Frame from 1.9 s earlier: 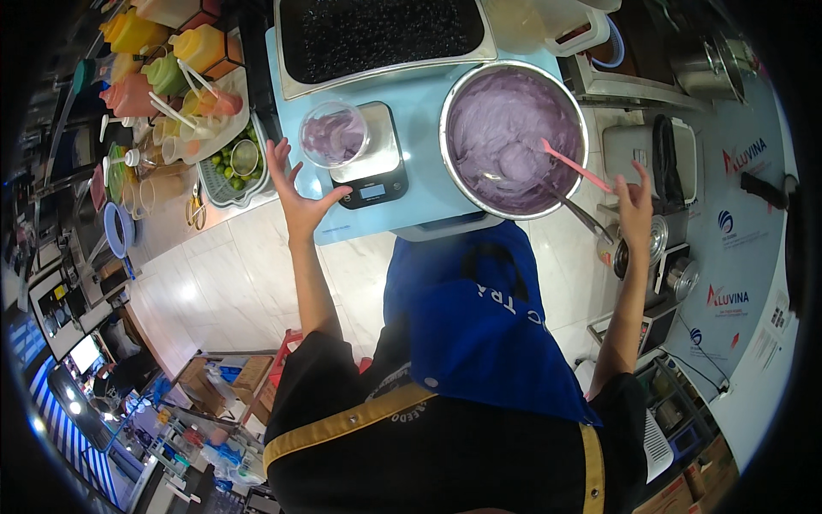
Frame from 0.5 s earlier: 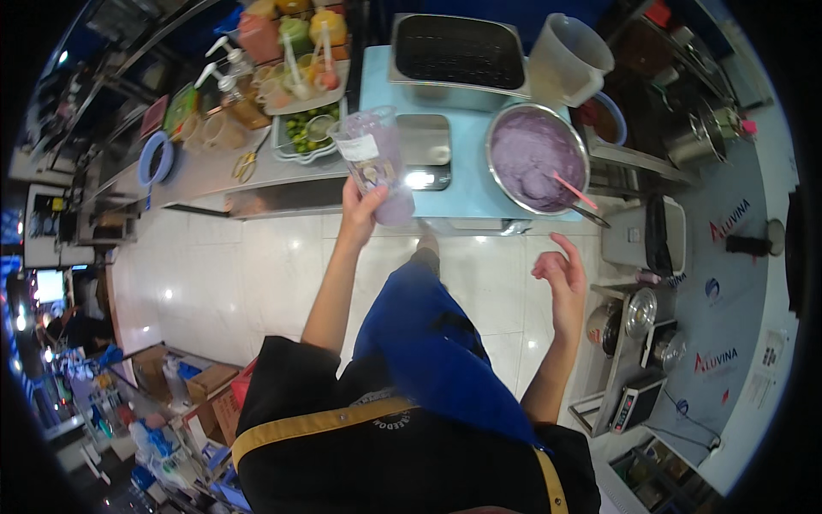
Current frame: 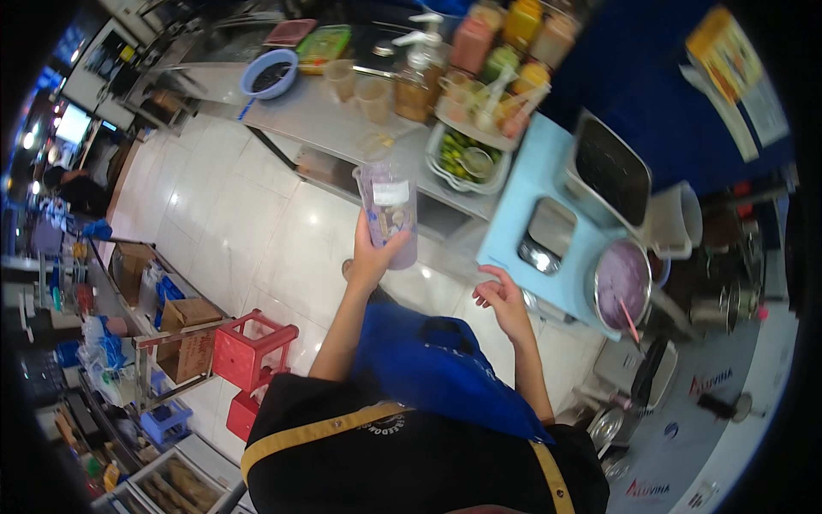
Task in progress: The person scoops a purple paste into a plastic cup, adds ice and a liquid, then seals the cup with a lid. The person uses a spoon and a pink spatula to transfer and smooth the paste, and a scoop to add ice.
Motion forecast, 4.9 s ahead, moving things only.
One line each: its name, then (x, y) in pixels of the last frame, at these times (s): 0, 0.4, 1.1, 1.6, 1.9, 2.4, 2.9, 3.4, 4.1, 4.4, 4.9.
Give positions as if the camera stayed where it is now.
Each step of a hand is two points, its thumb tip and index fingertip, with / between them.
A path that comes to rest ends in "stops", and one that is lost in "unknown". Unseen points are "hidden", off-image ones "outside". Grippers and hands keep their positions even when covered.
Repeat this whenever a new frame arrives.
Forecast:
clear plastic cup with purple paste: (389, 212) (251, 199) (201, 165) (202, 137) (208, 101) (271, 52) (276, 52) (271, 52) (254, 48) (264, 43) (268, 46)
pink container lid: (290, 32) (290, 32) (299, 33) (309, 20) (327, 23) stops
left hand: (405, 234)/(385, 204) (271, 216)/(252, 198) (216, 169)/(202, 170) (210, 141)/(200, 142) (213, 107)/(212, 100) (265, 57)/(275, 56) (271, 53)/(284, 57) (266, 50)/(280, 54) (254, 53)/(258, 52) (259, 52)/(259, 43) (269, 46)/(275, 51)
right hand: (480, 287)/(479, 268) (319, 196)/(318, 186) (299, 43)/(298, 28) (315, 21)/(313, 15) (326, 22)/(342, 11) (318, 49)/(323, 51) (316, 52)/(317, 54) (311, 49)/(312, 52) (321, 54)/(321, 60) (322, 53)/(322, 58) (296, 55)/(297, 61)

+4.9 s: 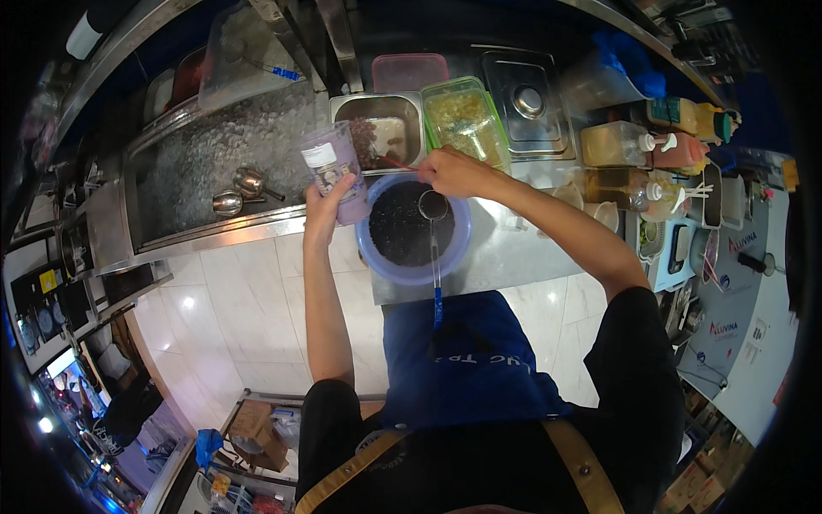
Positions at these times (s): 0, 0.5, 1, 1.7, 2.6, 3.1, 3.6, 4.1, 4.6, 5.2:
clear plastic cup with purple paste: (334, 170) (312, 194) (366, 137) (360, 160) (288, 304) (214, 360) (163, 356) (109, 286) (110, 294) (118, 199)
red-handled strainer spoon: (398, 163) (421, 159) (425, 117) (428, 126) (421, 169) (421, 169) hidden hidden hidden hidden
metal ice scoop: (250, 181) (250, 181) (250, 181) (250, 181) (250, 181) (250, 181) (250, 181) (295, 173) (218, 175) (227, 196)
left hand: (348, 174)/(346, 168) (337, 207)/(314, 188) (383, 172)/(347, 139) (391, 183)/(350, 154) (327, 309)/(293, 294) (236, 367)/(211, 348) (170, 356)/(163, 350) (115, 284)/(116, 281) (114, 291)/(116, 285) (127, 204)/(112, 199)
right hand: (428, 174)/(424, 178) (449, 177)/(443, 187) (494, 148)/(491, 141) (494, 177)/(483, 193) (449, 190)/(444, 161) (309, 319)/(294, 298) (244, 185)/(249, 180) (307, 171)/(325, 171) (234, 160)/(235, 156) (245, 185)/(246, 184)

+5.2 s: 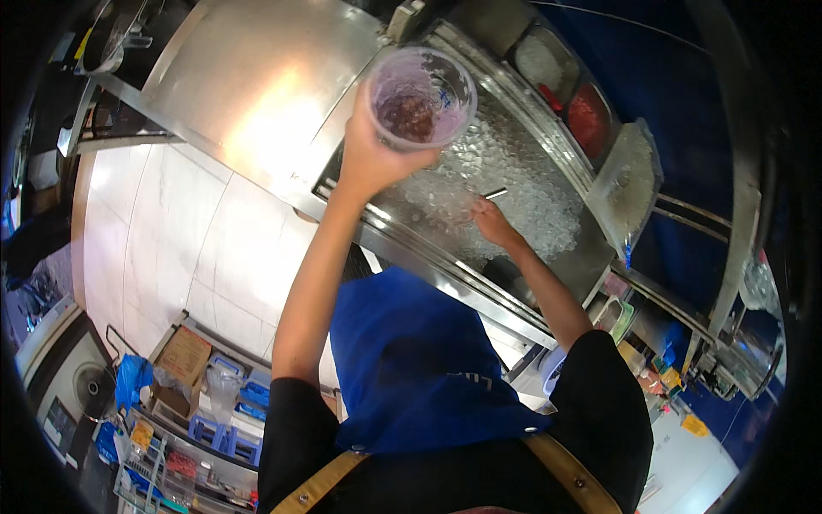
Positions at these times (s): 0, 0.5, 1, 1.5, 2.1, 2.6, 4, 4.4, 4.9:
clear plastic cup with purple paste: (419, 102) (432, 117) (436, 111) (428, 110) (425, 103) (419, 105) (355, 135) (144, 118) (123, 79)
metal ice scoop: (450, 206) (502, 140) (523, 224) (482, 225) (462, 149) (415, 195) (458, 210) stops
left hand: (441, 146)/(389, 68) (433, 136)/(420, 92) (442, 141)/(424, 87) (435, 141)/(414, 87) (443, 127)/(412, 80) (433, 131)/(405, 85) (383, 162)/(343, 92) (161, 135)/(152, 81) (145, 92)/(137, 40)
right hand: (467, 209)/(463, 204) (551, 161)/(556, 160) (541, 230)/(545, 231) (503, 231)/(502, 235) (487, 161)/(493, 161) (440, 199)/(441, 201) (456, 94)/(460, 90) outside outside

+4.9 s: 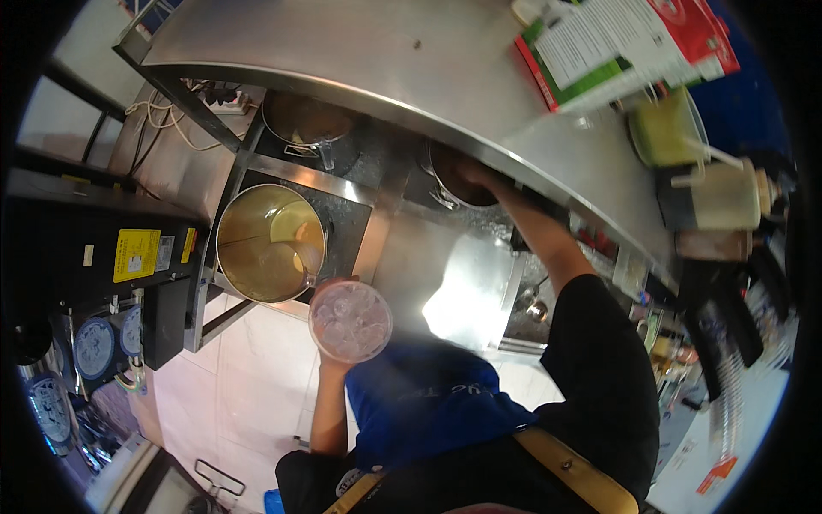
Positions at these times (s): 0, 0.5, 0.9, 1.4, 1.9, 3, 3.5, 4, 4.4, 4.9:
clear plastic cup with purple paste: (351, 320) (331, 329) (337, 291) (426, 202) (467, 180) (479, 177) (482, 178) (485, 177) (479, 184) (439, 232)
small clear pouring pitcher: hidden hidden hidden (495, 176) (508, 166) (504, 165) (507, 169) (512, 170) (513, 191) hidden
left hand: (383, 328)/(351, 286) (377, 325)/(339, 283) (382, 307)/(348, 264) (452, 234)/(420, 184) (478, 208)/(458, 166) (494, 202)/(468, 152) (497, 202)/(471, 153) (498, 203)/(473, 155) (493, 209)/(470, 163) (453, 258)/(418, 206)
right hand: (454, 158)/(461, 165) (485, 193)/(486, 198) (496, 179)/(492, 183) (528, 176)/(521, 179) (536, 175)/(532, 178) (538, 178)/(543, 165) (540, 182)/(544, 168) (544, 182)/(546, 172) (539, 183)/(531, 182) (492, 193)/(504, 190)

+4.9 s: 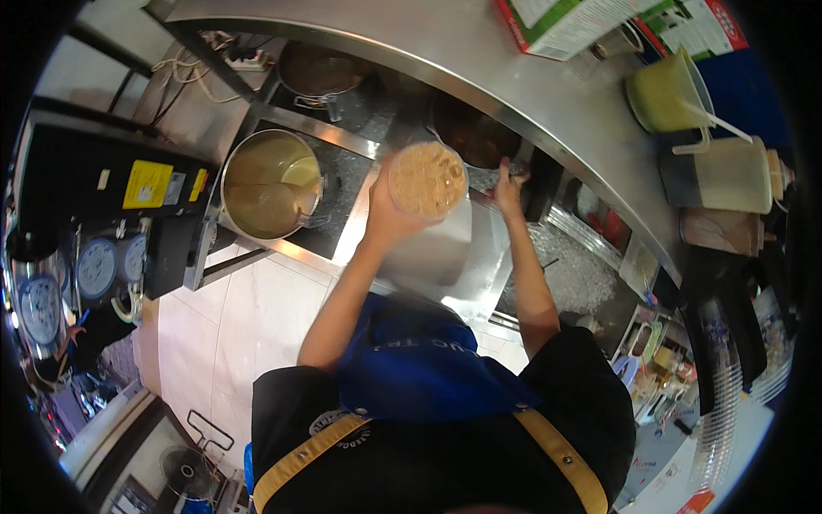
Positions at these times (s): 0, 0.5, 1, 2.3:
clear plastic cup with purple paste: (428, 181) (246, 341) (120, 394) (84, 243)
left hand: (441, 210)/(409, 155) (291, 332)/(251, 287) (148, 391)/(109, 374) (194, 421)/(195, 416)
right hand: (496, 161)/(511, 161) (259, 384)/(175, 327) (128, 416)/(83, 388) (84, 245)/(67, 225)

